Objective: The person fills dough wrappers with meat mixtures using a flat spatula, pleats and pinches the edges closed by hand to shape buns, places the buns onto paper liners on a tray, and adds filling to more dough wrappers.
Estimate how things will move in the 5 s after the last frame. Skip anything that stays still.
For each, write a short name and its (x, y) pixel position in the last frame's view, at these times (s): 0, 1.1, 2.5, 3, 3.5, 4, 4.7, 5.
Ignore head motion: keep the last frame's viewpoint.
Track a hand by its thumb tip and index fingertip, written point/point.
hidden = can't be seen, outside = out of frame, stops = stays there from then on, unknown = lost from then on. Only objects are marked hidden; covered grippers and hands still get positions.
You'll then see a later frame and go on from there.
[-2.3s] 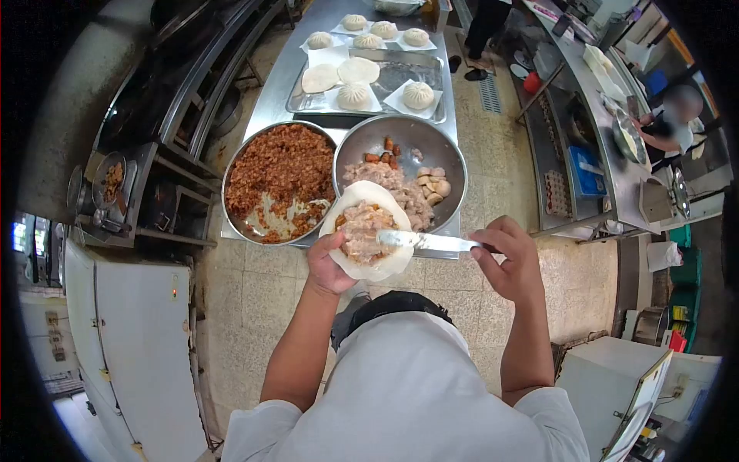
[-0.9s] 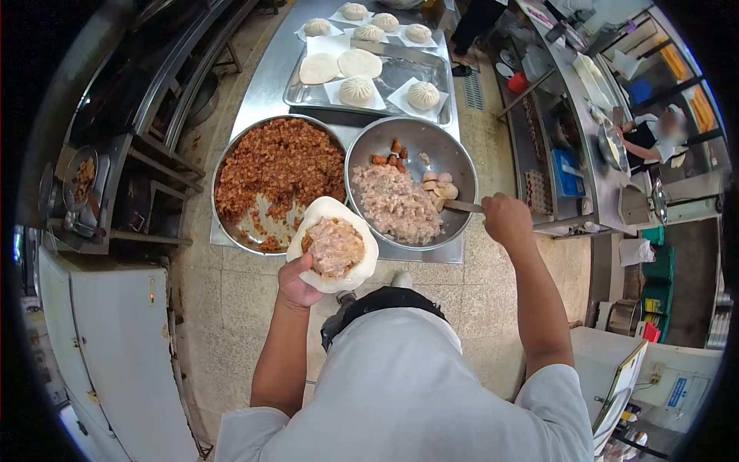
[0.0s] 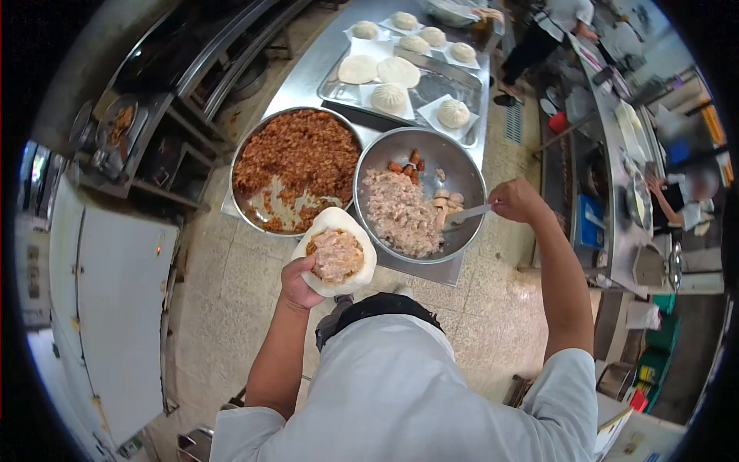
filled dough wrapper (bun): (336, 253) (344, 249) (360, 243) (364, 228) (329, 218) (402, 292) (503, 358) (508, 357)
flat metal spatula: (469, 214) (448, 226) (461, 235) (415, 254) (420, 241) (449, 271) stops
boiled egg piece: hidden (444, 200) (418, 222) (365, 225) (330, 215) (402, 297) (500, 357) (502, 355)
left hand: (309, 260)/(334, 231) (317, 255)/(340, 228) (333, 242)/(358, 218) (343, 233)/(370, 208) (287, 205)/(338, 196) (372, 261)/(417, 264) (511, 361)/(512, 338) (516, 356)/(514, 329)
right hand: (497, 206)/(493, 205) (489, 235)/(481, 229) (483, 246)/(480, 237) (453, 278)/(451, 268) (459, 290)/(451, 273) (466, 292)/(434, 273) (536, 356)/(519, 335) (539, 358)/(523, 342)

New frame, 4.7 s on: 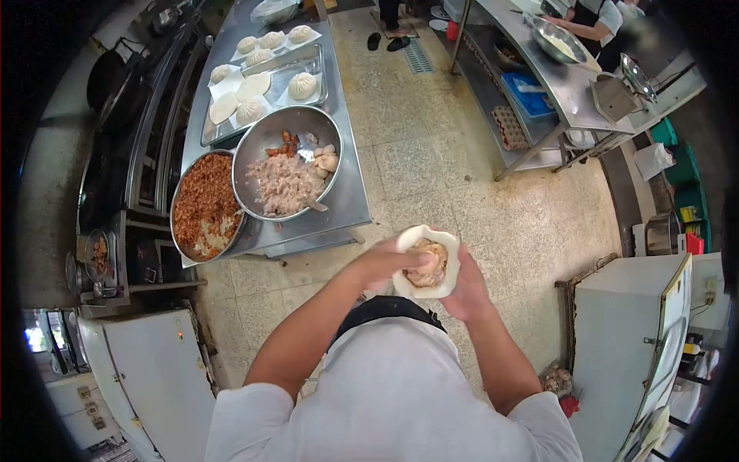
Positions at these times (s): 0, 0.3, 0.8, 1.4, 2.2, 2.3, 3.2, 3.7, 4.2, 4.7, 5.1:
filled dough wrapper (bun): (426, 262) (428, 256) (384, 257) (360, 264) (274, 274) (271, 273) (207, 289) (222, 297) (225, 298) (224, 294) (220, 290)
boiled egg piece: (427, 262) (425, 259) (378, 256) (337, 266) (283, 279) (279, 277) (224, 283) (240, 290) stops
left hand: (431, 259)/(435, 235) (420, 250)/(424, 224) (391, 273)/(378, 233) (361, 256)/(355, 237) (259, 266)/(273, 249) (262, 262)/(276, 249) (180, 275)/(186, 256) (197, 281)/(207, 263) (198, 278)/(213, 263) (197, 272)/(220, 260) (193, 269)/(217, 257)
right hand: (466, 239)/(433, 228) (475, 241)/(442, 232) (412, 233)/(381, 230) (376, 240)/(354, 244) (301, 246)/(288, 245) (281, 244)/(273, 249) (233, 287)/(238, 284) (242, 296)/(254, 298) (243, 288)/(255, 288) (241, 280)/(247, 279) (236, 276)/(243, 275)

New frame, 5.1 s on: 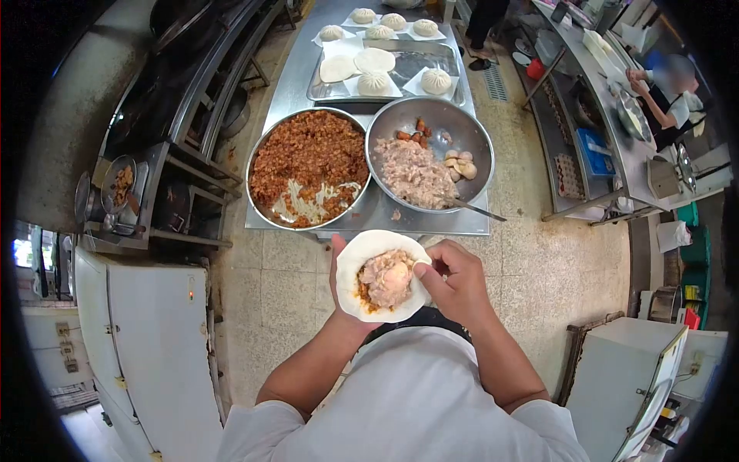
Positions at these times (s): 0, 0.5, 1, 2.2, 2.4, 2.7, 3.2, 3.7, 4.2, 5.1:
filled dough wrapper (bun): (383, 276) (391, 271) (394, 277) (402, 269) (402, 271) (401, 268) (394, 267) (392, 262) (391, 267) (389, 259)
boiled egg piece: (397, 276) (405, 274) (408, 281) (416, 276) (413, 280) (410, 275) (401, 271) hidden hidden hidden
left hand: (330, 240)/(389, 235) (324, 235)/(397, 229) (321, 240)/(407, 237) (353, 258)/(406, 245) (364, 256)/(412, 247) (370, 253)/(408, 242) (330, 243)/(405, 235) (321, 241)/(390, 227) (332, 241)/(397, 227) (333, 226)/(400, 227)
right hand: (421, 264)/(426, 265) (425, 262)/(433, 260) (432, 274)/(436, 268) (439, 269)/(441, 260) (432, 266)/(433, 255) (430, 258)/(434, 255) (420, 259)/(424, 258) (419, 259)/(421, 253) (419, 252)/(423, 249) (418, 252)/(422, 247)

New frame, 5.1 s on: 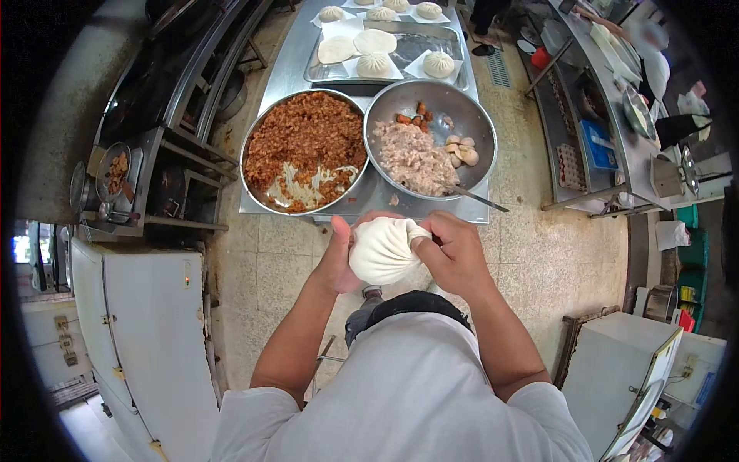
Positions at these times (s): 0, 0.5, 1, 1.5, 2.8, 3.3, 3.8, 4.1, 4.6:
filled dough wrapper (bun): (386, 249) (386, 244) (387, 253) (362, 260) (254, 251) (243, 250) (243, 249) (259, 231) (276, 247)
left hand: (327, 214)/(398, 215) (321, 205)/(398, 214) (320, 214)/(397, 213) (313, 223)/(377, 230) (222, 234)/(270, 213) (221, 231)/(254, 215) (217, 237)/(259, 213) (229, 225)/(268, 198) (237, 243)/(274, 214)
right hand: (416, 243)/(420, 237) (417, 247)/(421, 243) (418, 254)/(418, 235) (390, 256)/(390, 253) (258, 262)/(255, 254) (249, 269)/(242, 258) (245, 251)/(240, 236) (270, 234)/(256, 220) (414, 147)/(413, 152)

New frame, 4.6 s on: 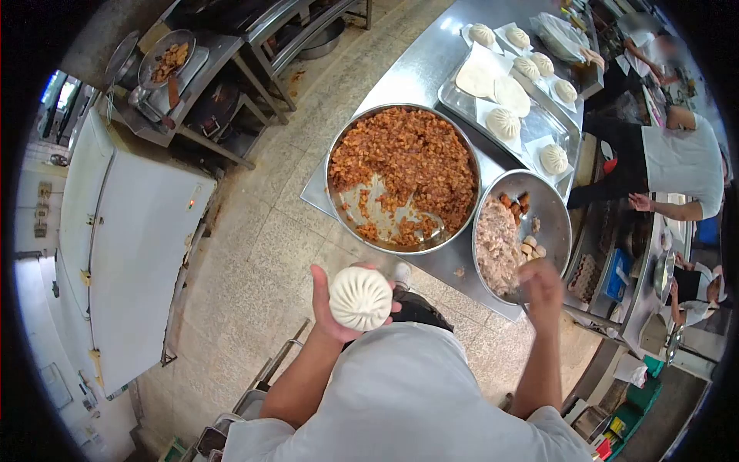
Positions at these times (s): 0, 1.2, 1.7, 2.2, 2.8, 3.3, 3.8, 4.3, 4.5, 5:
filled dough wrapper (bun): (360, 298) (281, 286) (379, 292) (507, 362) (589, 365) (638, 280) (634, 221) (631, 171) (618, 140) (603, 119)
left hand: (310, 265)/(373, 263) (231, 287)/(266, 246) (307, 271)/(369, 245) (480, 346)/(514, 323) (579, 348)/(600, 339) (628, 256)/(645, 260) (624, 201)/(629, 202) (630, 176)/(610, 158) (576, 111)/(557, 97) (478, 52)/(474, 45)
right hand: (527, 274)/(523, 275) (310, 250)/(281, 241) (429, 316)/(426, 279) (553, 380)/(557, 370) (542, 380)/(543, 371) (570, 398)/(570, 397) (646, 243)/(651, 211) (644, 160)/(619, 154) (629, 130)/(603, 127) (613, 109)/(589, 109)

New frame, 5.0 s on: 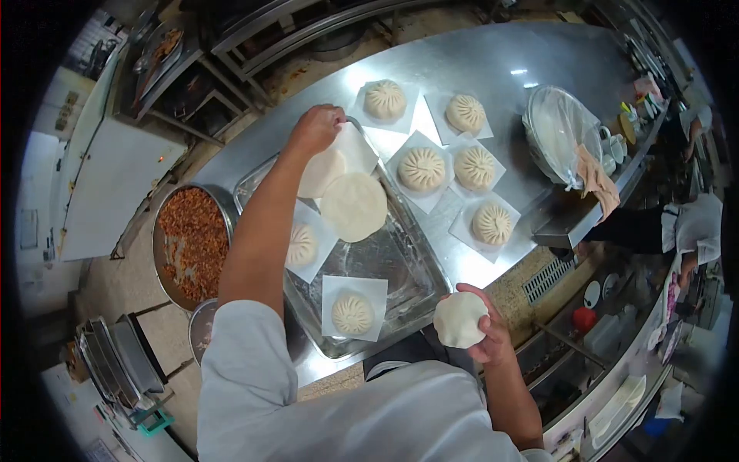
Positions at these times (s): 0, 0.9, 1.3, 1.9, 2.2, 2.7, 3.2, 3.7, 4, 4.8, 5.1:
filled dough wrapper (bun): (461, 319) (455, 329) (465, 295) (375, 267) (373, 265) (377, 264) (383, 271) stops
square white paper liner: (353, 146) (350, 149) (369, 208) (379, 258) (373, 266) (375, 260) (379, 275) stops
flat round dough wrapper: (353, 207) (353, 207) (353, 207) (353, 207) (353, 207) (353, 207) (357, 207) (354, 210) (348, 222) (343, 355) (289, 421)
left hand: (340, 129)/(341, 117) (336, 140)/(333, 137) (354, 193)/(354, 162) (350, 251)/(352, 241) (337, 251)/(343, 241) (362, 246)/(369, 238) (359, 183)/(346, 175) (362, 185)/(347, 189) (353, 196)/(339, 207) (277, 365)/(322, 327) (241, 436)/(269, 404)
right hand: (487, 319)/(459, 285) (483, 330)/(454, 295) (466, 321)/(476, 253) (376, 287)/(368, 249) (400, 293)/(405, 238) (384, 285)/(385, 236) (367, 227)/(380, 213) (361, 214)/(372, 209) (358, 210)/(366, 200) (416, 316)/(404, 298) (392, 369)/(385, 356)

